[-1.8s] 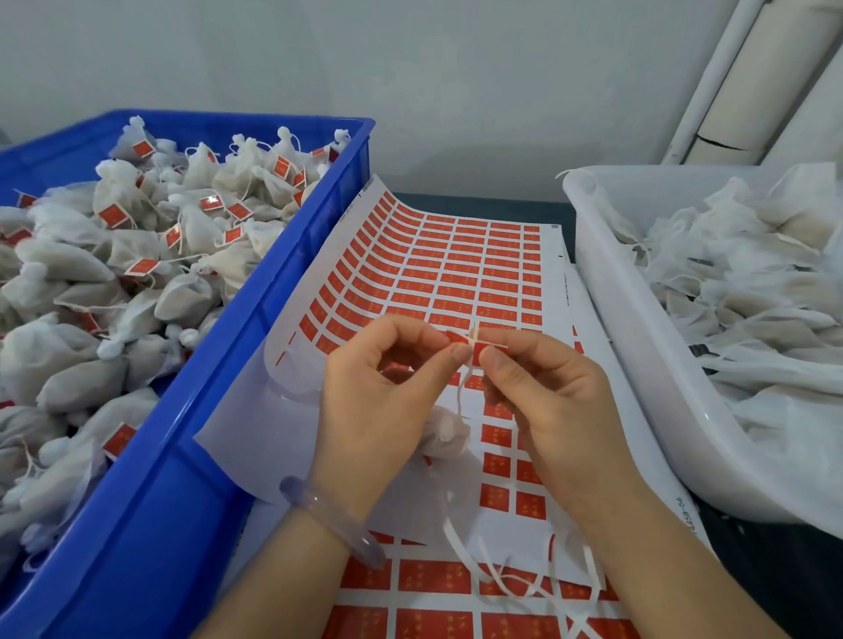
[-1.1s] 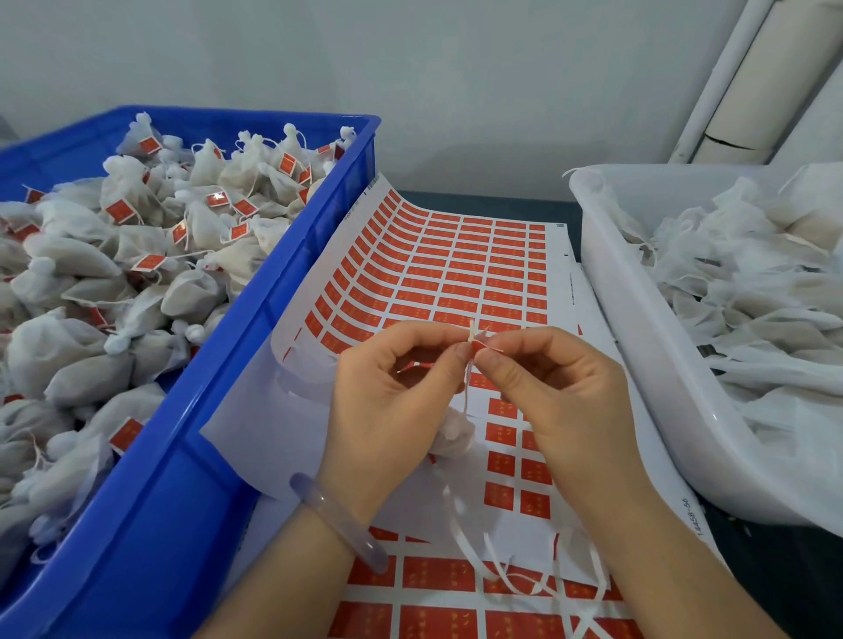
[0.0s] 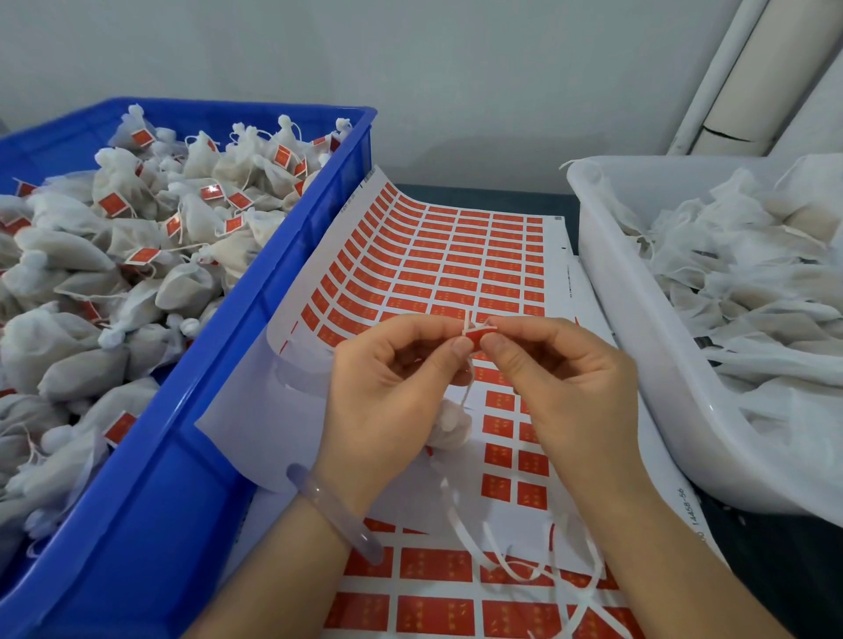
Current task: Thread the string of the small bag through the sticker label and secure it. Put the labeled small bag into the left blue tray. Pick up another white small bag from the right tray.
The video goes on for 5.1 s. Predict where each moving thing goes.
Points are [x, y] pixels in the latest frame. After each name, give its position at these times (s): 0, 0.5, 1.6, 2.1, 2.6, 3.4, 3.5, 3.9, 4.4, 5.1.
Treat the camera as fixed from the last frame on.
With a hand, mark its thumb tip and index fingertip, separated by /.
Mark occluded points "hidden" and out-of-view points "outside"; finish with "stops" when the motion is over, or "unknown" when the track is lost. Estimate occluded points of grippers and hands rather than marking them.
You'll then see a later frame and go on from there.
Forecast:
small white drawstring bag: [449, 424] [449, 426] [516, 339] [301, 200] [260, 232] stops
left hand: [473, 339]/[479, 317] [475, 342]/[476, 318] [458, 348]/[463, 321] [484, 354]/[480, 325] [483, 355]/[469, 323] [491, 382]/[489, 357] [490, 384]/[489, 361] [488, 385]/[487, 362] [487, 384]/[486, 363] [487, 371]/[485, 352]
right hand: [494, 341]/[494, 317] [495, 348]/[486, 331] [549, 310]/[529, 303] [323, 186]/[330, 169] [330, 149]/[344, 156] [678, 340]/[662, 311] [669, 339]/[659, 309] [668, 301]/[675, 315] [679, 304]/[668, 306] [704, 356]/[686, 324]

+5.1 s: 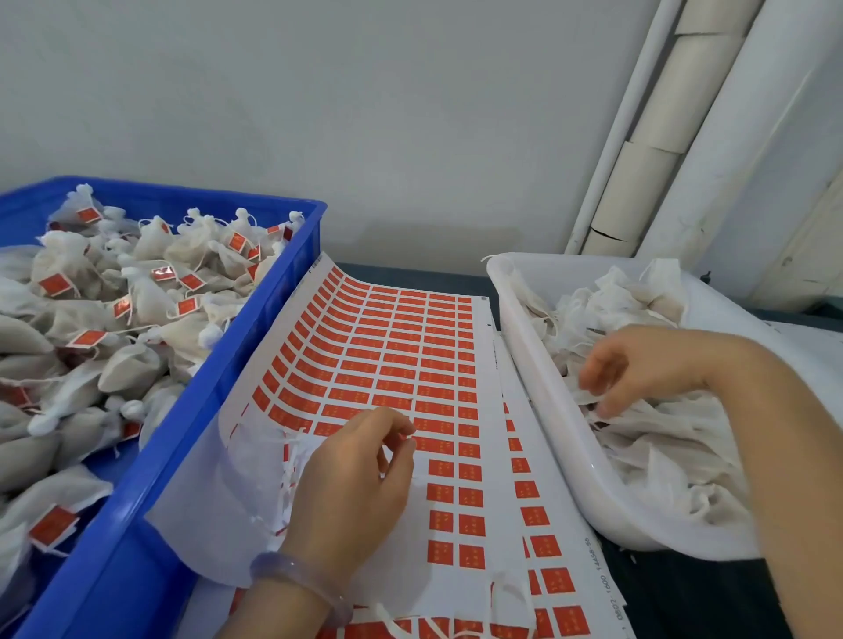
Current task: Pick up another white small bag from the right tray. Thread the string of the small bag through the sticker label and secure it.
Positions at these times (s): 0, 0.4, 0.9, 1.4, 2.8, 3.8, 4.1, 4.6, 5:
small white drawstring bag: hidden [622, 397] [617, 304] [399, 409] [397, 454] [382, 463] [372, 437] [380, 435] [389, 455]
left hand: [422, 442]/[420, 425] [425, 442]/[422, 428] [425, 431]/[420, 422] [365, 382]/[362, 359] [357, 378]/[365, 372] [385, 406]/[396, 407] [379, 393]/[398, 410] [396, 445]/[403, 397] [392, 436]/[375, 446]
right hand: [591, 421]/[577, 394] [624, 397]/[649, 412] [626, 264]/[604, 257] [407, 368]/[401, 356] [390, 407]/[378, 400] [408, 397]/[412, 401] [393, 415]/[393, 419] [374, 444]/[374, 440] [376, 427]/[378, 434]

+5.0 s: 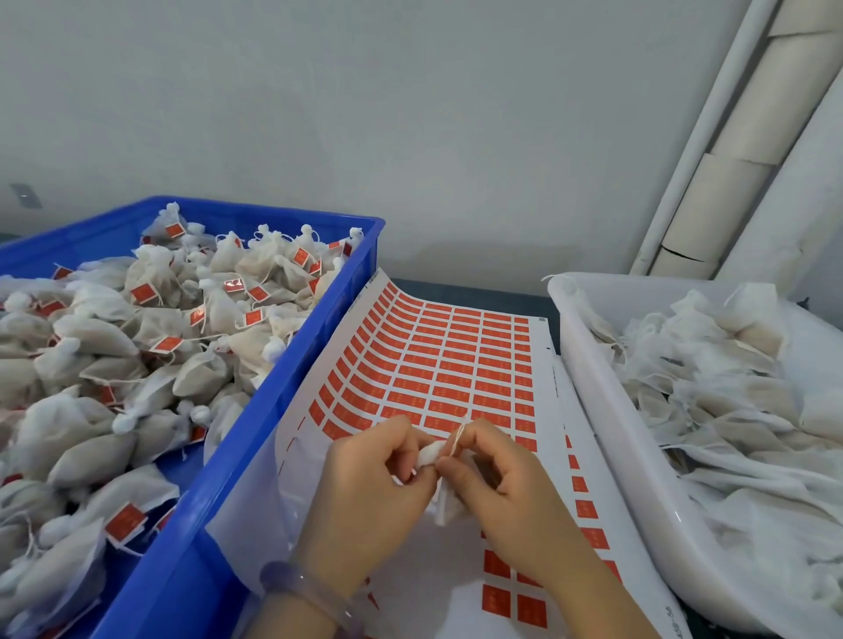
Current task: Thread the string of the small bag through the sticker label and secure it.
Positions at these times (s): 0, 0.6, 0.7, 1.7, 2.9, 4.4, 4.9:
small white drawstring bag: [445, 485] [438, 477] [439, 475] [467, 490] [442, 480] [467, 535] [441, 524]
left hand: [448, 464]/[431, 474] [443, 456]/[440, 435] [442, 451]/[448, 434] [449, 445]/[467, 448] [454, 436]/[471, 443] [468, 472]/[472, 460] [460, 463]/[468, 449]
right hand: [432, 454]/[434, 461] [429, 451]/[438, 451] [429, 450]/[436, 450] [446, 449]/[447, 454] [431, 474]/[432, 474] [457, 474]/[430, 471] [442, 460]/[417, 452]

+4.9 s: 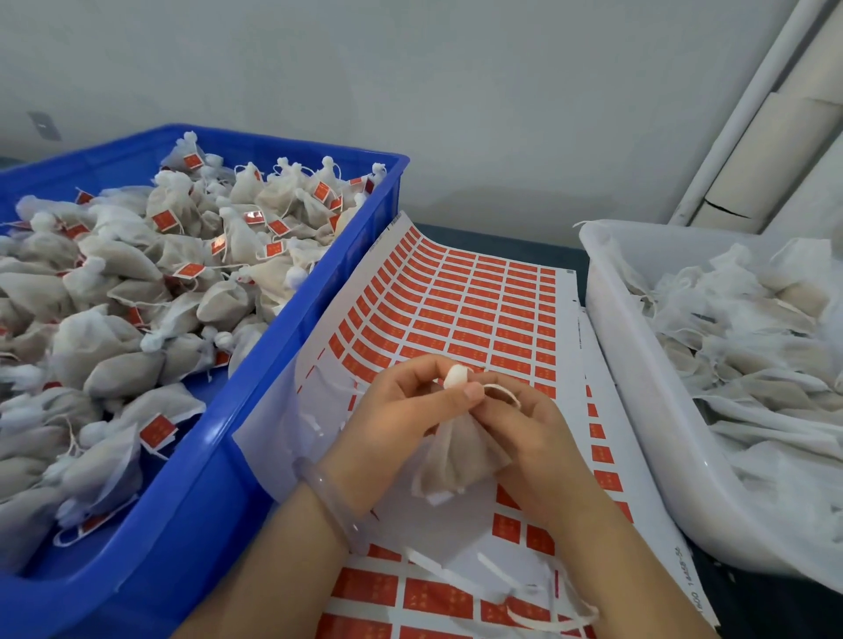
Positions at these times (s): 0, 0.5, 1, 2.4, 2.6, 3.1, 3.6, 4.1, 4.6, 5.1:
small white drawstring bag: [460, 449] [452, 443] [449, 442] [458, 454] [468, 447] [474, 428] [483, 440] [490, 456] [494, 452] [499, 445]
left hand: [483, 392]/[489, 382] [461, 378]/[468, 386] [459, 372]/[446, 351] [451, 375]/[470, 378] [454, 377]/[476, 381] [478, 389]/[480, 383] [475, 401]/[462, 377] [467, 424]/[467, 388] [482, 436]/[474, 387] [482, 428]/[484, 395]
right hand: [464, 389]/[438, 382] [458, 392]/[455, 401] [458, 393]/[459, 399] [454, 394]/[468, 378] [461, 392]/[462, 389] [478, 370]/[473, 379] [479, 389]/[476, 391] [469, 391]/[467, 398] [471, 387]/[474, 396] [479, 380]/[480, 394]

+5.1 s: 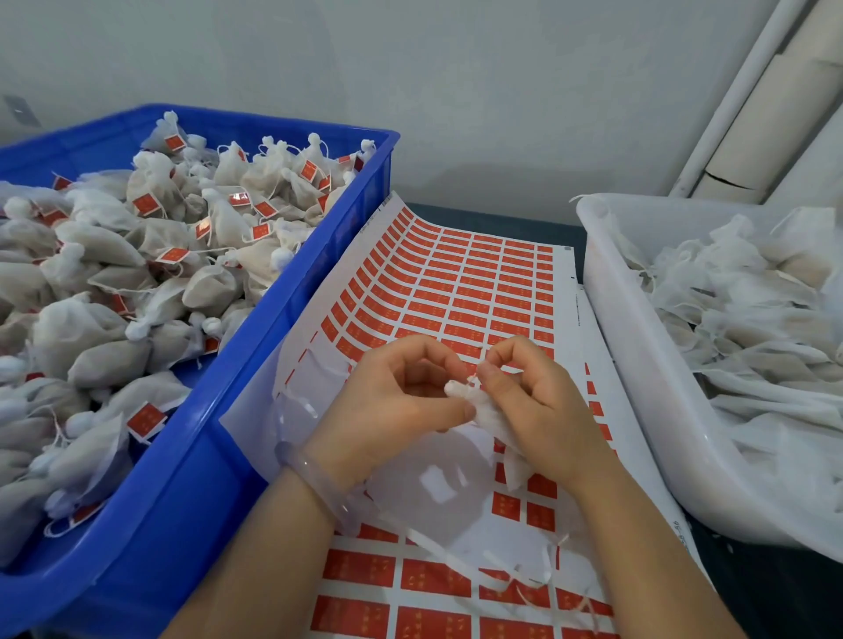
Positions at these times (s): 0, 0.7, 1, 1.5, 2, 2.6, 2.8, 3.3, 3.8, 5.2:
small white drawstring bag: [495, 424] [476, 427] [463, 438] [463, 434] [462, 431] [417, 392] [466, 374] [474, 404] [487, 447] hidden
red sticker label: [506, 506] [506, 506] [506, 506] [506, 506] [506, 506] [547, 498] [526, 459] [516, 476] stops
sheet of red sticker labels: [437, 344] [437, 344] [437, 344] [437, 344] [437, 344] [451, 341] [441, 319] [441, 319] [446, 322] [451, 338]
left hand: [477, 408]/[479, 375] [469, 377]/[471, 382] [461, 387]/[472, 398] [469, 363]/[475, 382] [468, 372]/[479, 396] [412, 310]/[420, 324] [475, 359]/[474, 374] [515, 395]/[528, 408] [567, 450]/[574, 441] unknown
right hand: [473, 359]/[475, 373] [479, 366]/[476, 369] [476, 356]/[476, 368] [506, 330]/[484, 344] [512, 326]/[498, 340] [516, 382]/[504, 370] [487, 383]/[477, 368] [572, 245]/[553, 251] [596, 215]/[588, 219] [507, 450]/[483, 428]

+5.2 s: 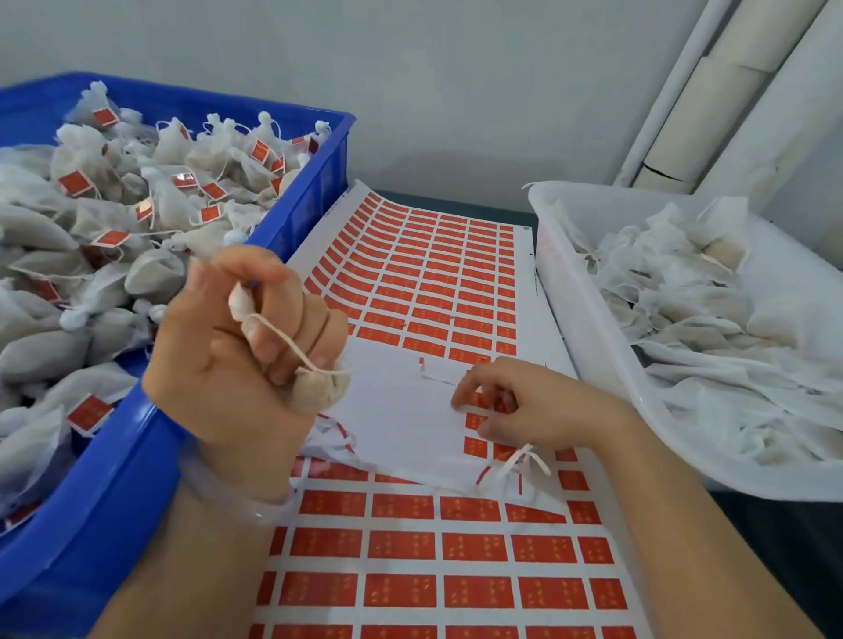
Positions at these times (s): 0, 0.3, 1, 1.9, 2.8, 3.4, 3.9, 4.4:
small white drawstring bag: hidden [322, 391] [355, 401] [409, 416] [404, 423] [405, 420] [410, 426] [412, 434]
red sticker label: [476, 447] [476, 447] [476, 447] [476, 449] [516, 363] [477, 308] [473, 324] [440, 349]
right hand: [467, 424]/[444, 405] [465, 424]/[450, 409] [459, 458]/[454, 441] [461, 452]/[459, 431] [520, 353]/[507, 352] [482, 294]/[478, 285] [468, 322]/[462, 313] [432, 345]/[433, 346]

